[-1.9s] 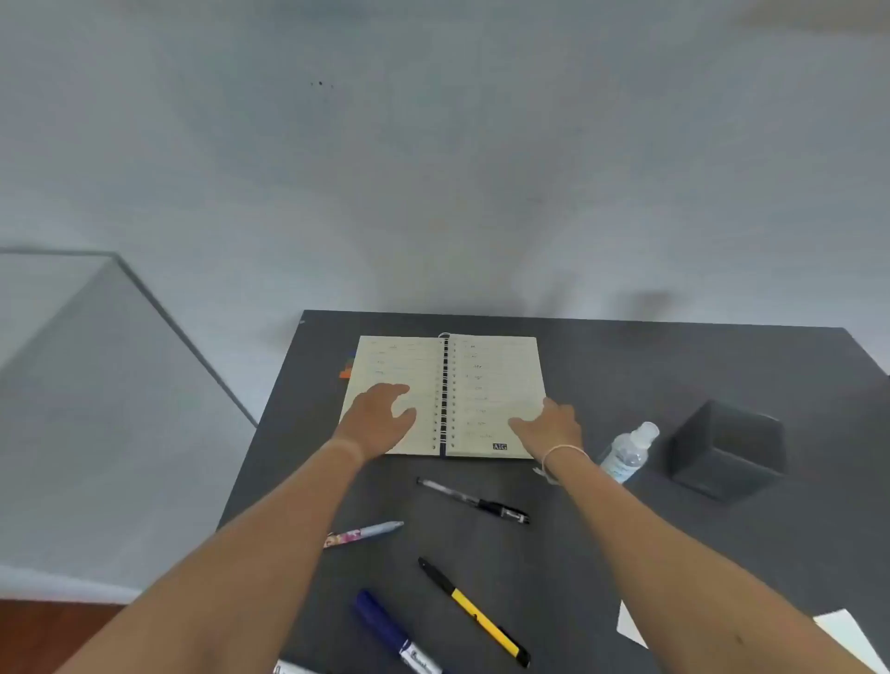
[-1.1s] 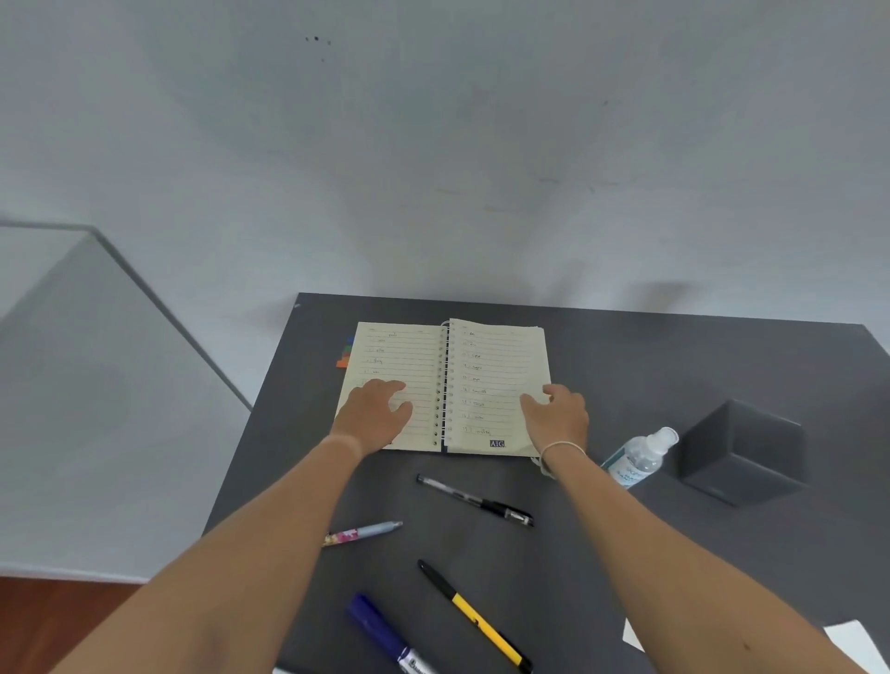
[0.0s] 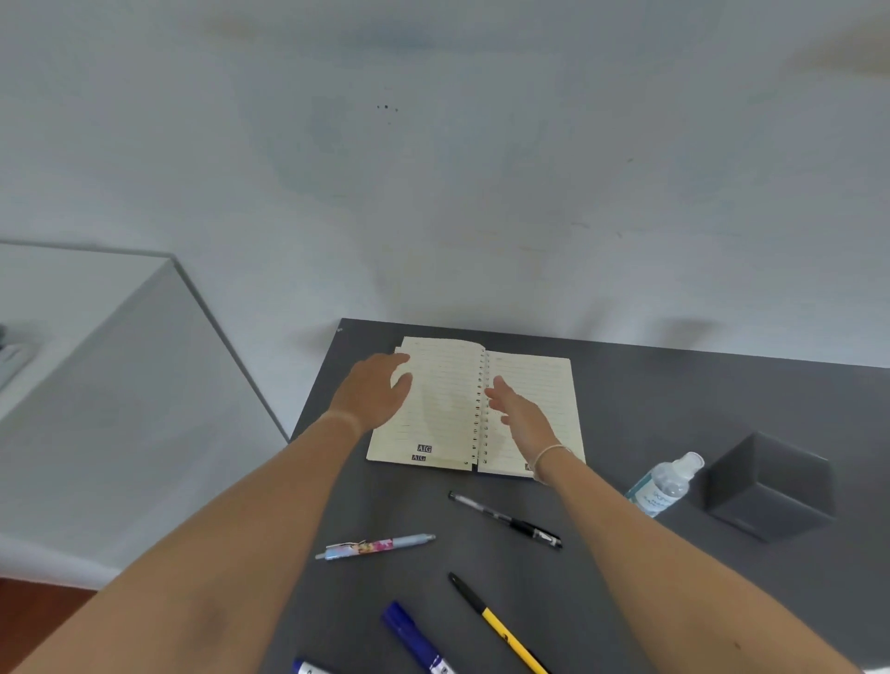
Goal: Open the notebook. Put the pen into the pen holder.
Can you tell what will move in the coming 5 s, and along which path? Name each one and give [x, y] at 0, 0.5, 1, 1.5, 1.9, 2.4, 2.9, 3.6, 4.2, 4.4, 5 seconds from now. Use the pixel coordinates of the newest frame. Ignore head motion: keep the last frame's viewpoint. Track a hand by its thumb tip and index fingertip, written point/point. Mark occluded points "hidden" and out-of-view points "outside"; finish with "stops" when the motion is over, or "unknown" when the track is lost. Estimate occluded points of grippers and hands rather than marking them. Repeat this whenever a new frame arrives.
light blue and pink pen: [375, 546] [375, 546] [375, 546] [375, 546] [395, 536] [397, 537] [422, 604] [483, 460] [731, 358] [788, 355] [757, 392]
clear pen with black cap: [506, 520] [506, 520] [506, 520] [506, 520] [487, 509] [499, 541] [498, 598] [569, 445] [881, 409] outside [860, 415]
yellow and black pen: [502, 630] [502, 630] [502, 630] [502, 630] [502, 630] [502, 630] [496, 621] [581, 480] [880, 433] outside [848, 438]
thick blue marker: [424, 649] [424, 649] [424, 649] [424, 649] [424, 649] [424, 649] [446, 666] [496, 470] [750, 369] [807, 370] [771, 398]
left hand: [407, 375]/[407, 358] [453, 437]/[461, 408] [445, 447]/[454, 416] [430, 456]/[433, 432] [395, 539]/[399, 514] [382, 561]/[383, 559] [418, 663]/[429, 636] [488, 504]/[472, 503] [783, 387]/[772, 386] [852, 387]/[834, 379] [817, 410]/[809, 398]
right hand: [496, 378]/[482, 389] [512, 442]/[517, 412] [516, 451]/[516, 421] [525, 463]/[522, 441] [498, 524]/[496, 507] [517, 570]/[520, 568] [502, 645]/[515, 634] [580, 502]/[584, 503] [887, 444]/[867, 426] outside [850, 443]/[862, 434]

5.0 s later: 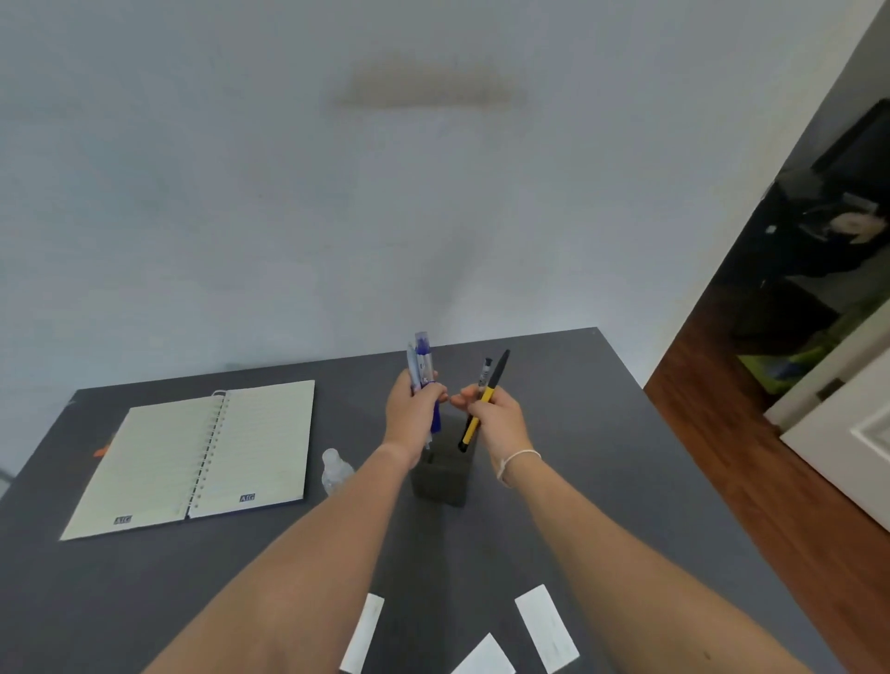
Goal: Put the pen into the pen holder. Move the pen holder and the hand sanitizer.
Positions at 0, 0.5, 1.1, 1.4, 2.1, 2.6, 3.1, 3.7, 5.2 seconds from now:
light blue and pink pen: [416, 378] [427, 433] stops
clear pen with black cap: [483, 379] [481, 391] [479, 404] stops
yellow and black pen: [484, 400] [454, 451] stops
thick blue marker: [428, 381] [436, 428] stops
white marker with blue cap: hidden hidden hidden hidden outside outside [214, 531] [420, 395] [452, 323]
all-white marker: outside outside outside outside outside outside [297, 580] [469, 416] [466, 316]
left hand: [441, 384]/[439, 376] [432, 385]/[430, 372] [366, 350]/[373, 338] [239, 404]/[251, 388] outside outside [140, 612]/[150, 587] [410, 421]/[409, 408] [346, 542]/[355, 521]
right hand: [468, 406]/[462, 398] [475, 403]/[461, 392] [451, 349]/[441, 338] [334, 400]/[317, 387] outside outside [231, 607]/[242, 578] [468, 405]/[472, 386] [440, 508]/[435, 499]

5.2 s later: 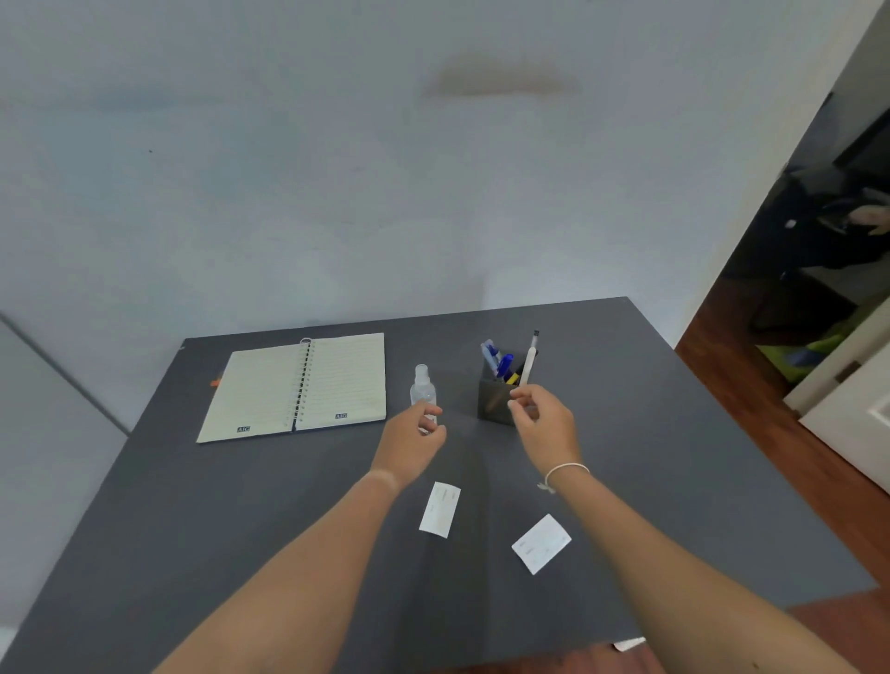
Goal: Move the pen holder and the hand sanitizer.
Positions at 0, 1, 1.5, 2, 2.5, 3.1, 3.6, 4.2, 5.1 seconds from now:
black mesh pen holder: [501, 392] [505, 392] [509, 357] [500, 314] [493, 303] stops
hand sanitizer bottle: [423, 395] [423, 395] [423, 395] [423, 395] [423, 395] [423, 395] [423, 395] [423, 395] [441, 383]
left hand: [440, 429]/[444, 416] [486, 404]/[471, 375] [500, 370]/[491, 351] [493, 324]/[480, 312] [488, 312]/[475, 303] [492, 316]/[474, 309] [494, 375]/[478, 366] [416, 462]/[409, 446] [406, 460]/[401, 442]
right hand: [514, 402]/[509, 398] [519, 409]/[530, 381] [529, 367]/[530, 343] [519, 321]/[518, 302] [510, 313]/[510, 295] [521, 317]/[520, 301] [531, 358]/[524, 342] [439, 405]/[439, 375] [436, 378]/[438, 366]

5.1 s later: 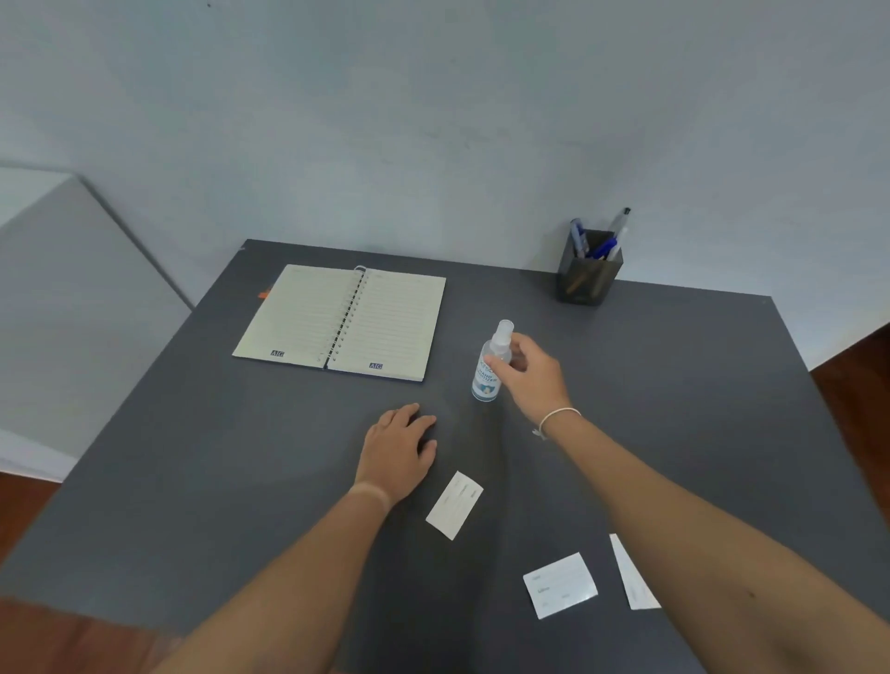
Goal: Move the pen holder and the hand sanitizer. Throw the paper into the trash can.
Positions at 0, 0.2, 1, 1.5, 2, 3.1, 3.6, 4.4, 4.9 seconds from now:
hand sanitizer bottle: [491, 364] [543, 344] [655, 283] [647, 274] [648, 273] [653, 286] stops
white paper slip: [455, 504] [455, 504] hidden hidden hidden hidden [463, 542] [455, 550] [503, 517]
white paper slip: [634, 575] [634, 575] [634, 575] [634, 575] [634, 575] [634, 575] [629, 566] [634, 560] [629, 520]
left hand: [432, 437]/[432, 413] [470, 415]/[469, 390] [582, 362]/[570, 346] [578, 363]/[569, 347] [581, 361]/[570, 345] [500, 503]/[506, 475] [442, 536]/[477, 504] [452, 547]/[465, 512] [505, 521]/[513, 512]
right hand: [487, 357]/[493, 341] [541, 336]/[546, 322] [659, 271]/[661, 262] [650, 265]/[649, 254] [651, 267]/[656, 247] [614, 508]/[605, 466] [657, 597]/[621, 529] [661, 568]/[622, 525] [682, 530]/[663, 524]

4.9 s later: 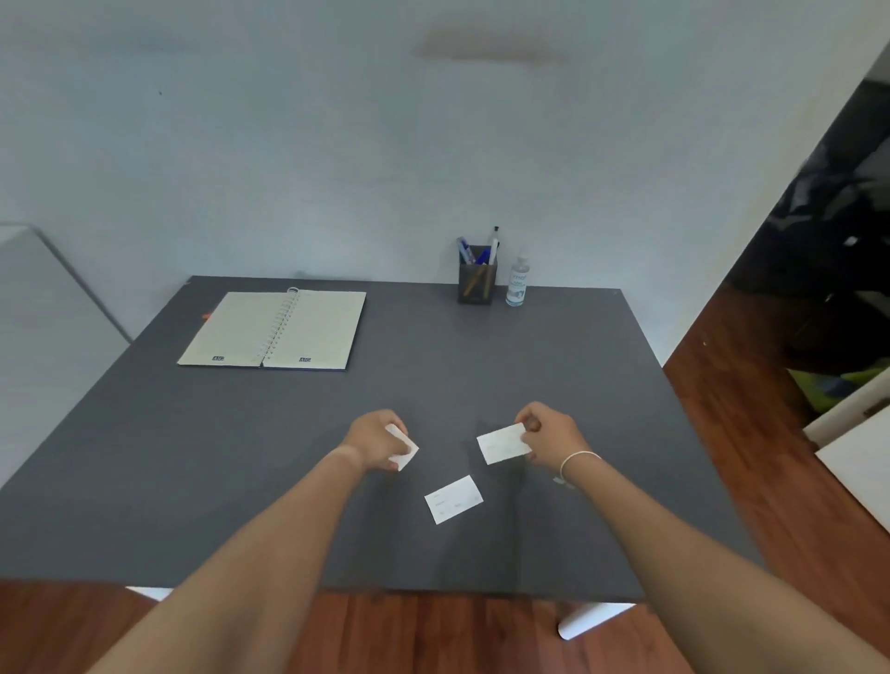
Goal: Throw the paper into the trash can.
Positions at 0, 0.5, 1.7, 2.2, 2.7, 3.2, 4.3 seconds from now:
white paper slip: [402, 446] [438, 413] [431, 439] [412, 465] [417, 465] [414, 452] [452, 438]
white paper slip: [503, 443] [475, 402] [430, 438] [412, 464] [416, 464] [413, 451] [450, 436]
white paper slip: [453, 499] [453, 499] [454, 499] [451, 501] [455, 502] [470, 453] [449, 436]
left hand: [403, 449]/[407, 438] [424, 409]/[434, 393] [410, 442]/[423, 422] [391, 471]/[404, 450] [395, 470]/[407, 450] [392, 457]/[404, 437] [427, 437]/[441, 419]
right hand: [534, 437]/[516, 431] [506, 405]/[499, 393] [479, 489]/[462, 465] [469, 502]/[454, 473] [472, 499]/[464, 488] [492, 467]/[474, 445] [472, 441]/[462, 414]

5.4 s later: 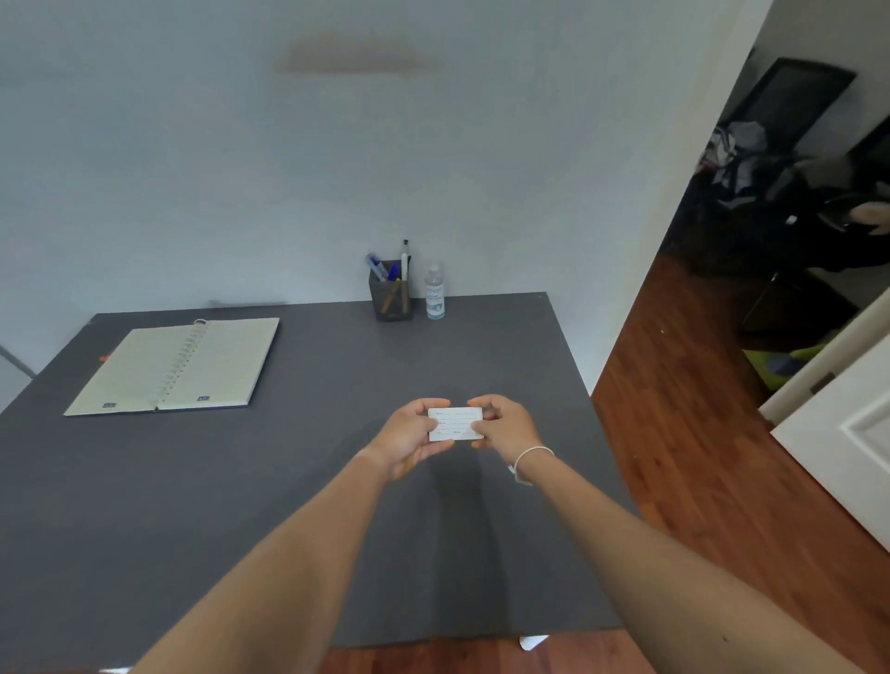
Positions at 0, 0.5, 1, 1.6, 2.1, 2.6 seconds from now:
white paper slip: [455, 424] [507, 353] [594, 324] [604, 343] [586, 367] [581, 366]
white paper slip: [455, 424] [507, 353] [594, 324] [604, 343] [586, 367] [581, 366]
white paper slip: [455, 424] [507, 353] [594, 324] [604, 343] [586, 367] [581, 366]
left hand: [434, 428]/[449, 409] [487, 383]/[506, 370] [542, 360]/[551, 348] [574, 375]/[568, 353] stops
right hand: [480, 429]/[467, 407] [531, 393]/[525, 375] [594, 376]/[594, 358] [595, 395]/[591, 382] [583, 407]/[579, 403] [571, 402]/[573, 398]

